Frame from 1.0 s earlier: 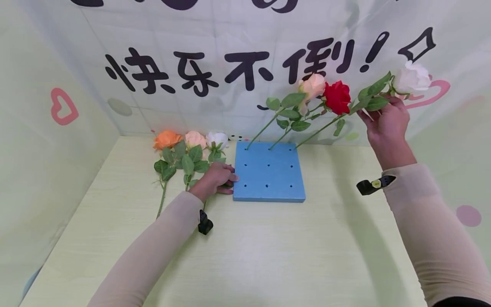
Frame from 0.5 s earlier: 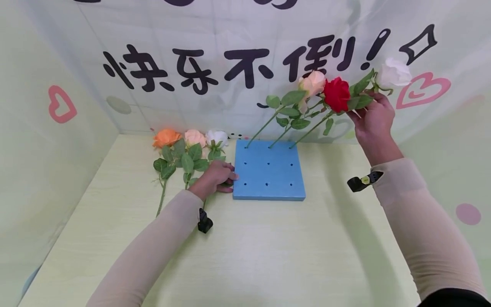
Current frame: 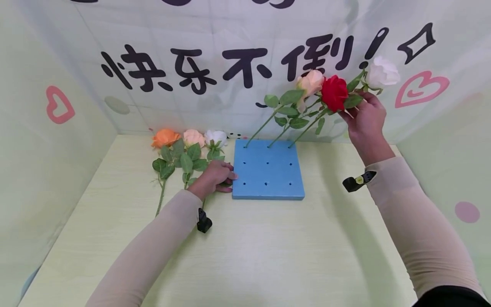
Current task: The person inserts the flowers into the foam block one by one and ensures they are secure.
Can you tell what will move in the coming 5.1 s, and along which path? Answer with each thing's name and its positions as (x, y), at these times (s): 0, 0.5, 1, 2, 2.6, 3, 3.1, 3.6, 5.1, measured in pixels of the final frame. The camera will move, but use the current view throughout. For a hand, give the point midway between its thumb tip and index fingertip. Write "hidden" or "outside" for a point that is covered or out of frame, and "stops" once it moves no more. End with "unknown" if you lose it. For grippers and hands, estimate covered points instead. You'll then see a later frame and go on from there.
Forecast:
white rose: (213, 158) (213, 158) (213, 158) (213, 158) (213, 158) (213, 158) (213, 158) (216, 170) (220, 152)
left hand: (228, 171) (228, 171) (228, 171) (203, 156) (198, 173) (201, 180) (202, 181) (203, 184) (204, 165)
right hand: (344, 92) (339, 93) (339, 94) (324, 126) (305, 156) (299, 167) (297, 169) (291, 173) (290, 174)

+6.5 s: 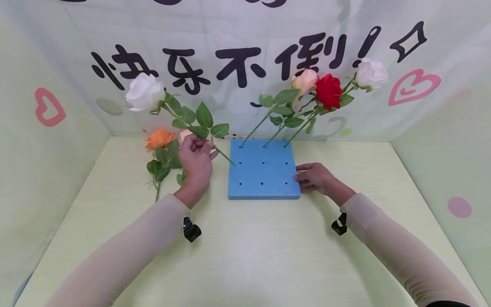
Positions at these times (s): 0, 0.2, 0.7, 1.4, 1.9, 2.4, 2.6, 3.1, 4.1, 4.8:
white rose: (186, 122) (193, 121) (204, 121) (214, 124) (217, 124) (212, 127) (212, 126) (222, 123) (214, 123) (213, 122)
left hand: (201, 139) (206, 136) (214, 137) (221, 140) (223, 142) (223, 144) (223, 143) (226, 142) (219, 140) (179, 143)

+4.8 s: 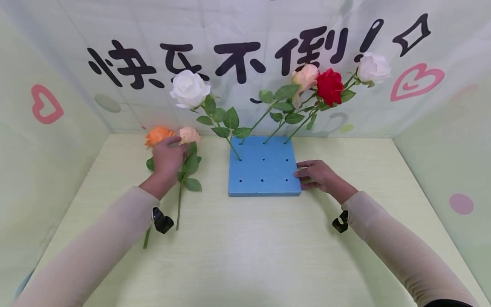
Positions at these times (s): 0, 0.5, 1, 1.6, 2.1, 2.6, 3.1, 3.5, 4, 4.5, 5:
peach rose: (185, 166) (185, 166) (185, 166) (185, 166) (186, 167) (187, 168) (186, 159) (180, 153) (171, 149) (169, 147) (171, 145)
left hand: (178, 141) (172, 151) (175, 157) (175, 166) (177, 165) (171, 165) (176, 156) (175, 153) (169, 147) (164, 141) (169, 134)

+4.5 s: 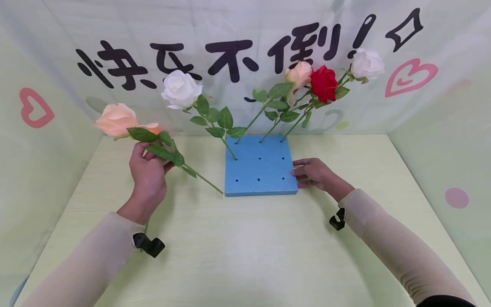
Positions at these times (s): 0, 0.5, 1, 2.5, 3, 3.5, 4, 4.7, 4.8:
peach rose: (161, 148) (162, 146) (186, 140) (241, 119) (241, 120) stops
left hand: (157, 143) (161, 135) (185, 141) (234, 121) (233, 121) (235, 121) (238, 121) stops

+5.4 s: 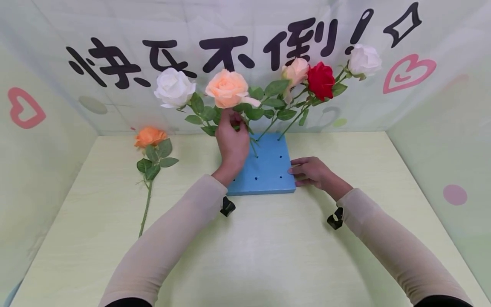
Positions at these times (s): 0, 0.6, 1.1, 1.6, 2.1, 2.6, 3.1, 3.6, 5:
left hand: (234, 117) (233, 120) (227, 124) (216, 129) (175, 131) (142, 137) (121, 151) (125, 162) (145, 177)

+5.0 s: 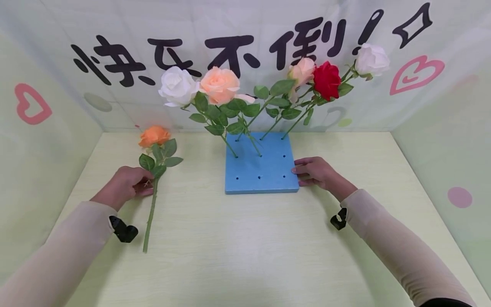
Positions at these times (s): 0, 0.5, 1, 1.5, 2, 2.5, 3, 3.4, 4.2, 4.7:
orange rose: (156, 173) (158, 169) (159, 159) (155, 146) (156, 152) (152, 150) (133, 137) (126, 128) (156, 90) (226, 80)
left hand: (147, 177) (149, 172) (152, 163) (151, 155) (147, 149) (145, 145) (135, 139) (135, 133) (176, 109) (239, 100)

